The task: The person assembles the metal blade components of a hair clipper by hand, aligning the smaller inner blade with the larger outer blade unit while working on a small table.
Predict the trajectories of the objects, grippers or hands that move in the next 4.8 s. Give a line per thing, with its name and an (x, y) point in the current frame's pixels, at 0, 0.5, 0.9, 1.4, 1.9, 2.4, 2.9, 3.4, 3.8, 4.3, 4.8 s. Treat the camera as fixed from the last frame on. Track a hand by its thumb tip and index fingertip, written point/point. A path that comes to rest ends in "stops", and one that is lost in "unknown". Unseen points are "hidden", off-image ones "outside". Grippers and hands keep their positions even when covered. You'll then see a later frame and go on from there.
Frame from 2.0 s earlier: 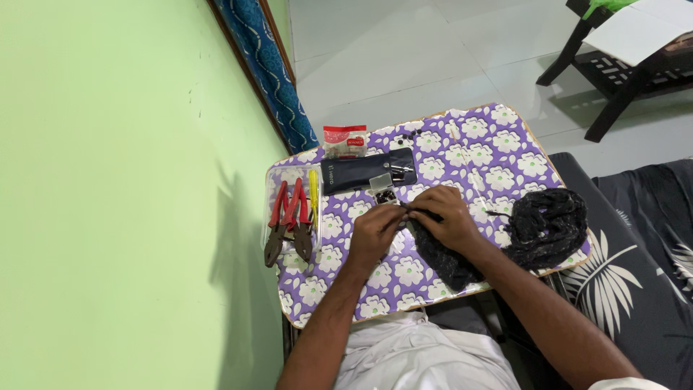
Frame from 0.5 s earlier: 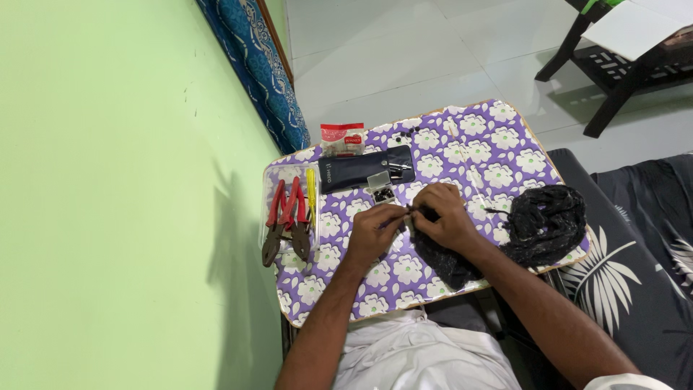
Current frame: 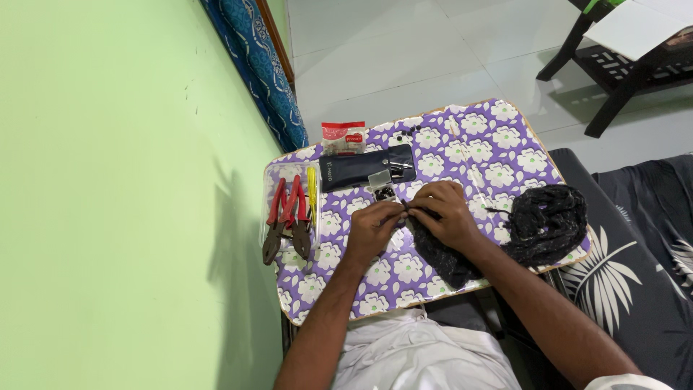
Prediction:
right hand: (412, 213)/(412, 204) (419, 206)/(422, 199) (411, 212)/(412, 202) (415, 208)/(418, 201) (413, 213)/(413, 204) (414, 209)/(412, 200) (419, 199)/(419, 193) (412, 211)/(412, 203) (415, 211)/(416, 203) (413, 214)/(414, 204) (409, 217)/(411, 210)

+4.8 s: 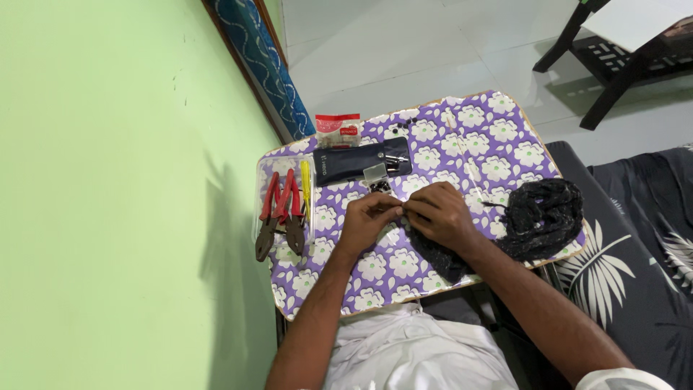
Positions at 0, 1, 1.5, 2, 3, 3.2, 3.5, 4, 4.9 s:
black cloth: (444, 257) (444, 258) (449, 242) (455, 246) (450, 254) (449, 255) (446, 259) stops
right hand: (407, 213)/(409, 206) (409, 211)/(408, 203) (613, 360)/(541, 329) outside (415, 200)/(418, 193) (412, 205)/(414, 197) (409, 214)/(409, 203) stops

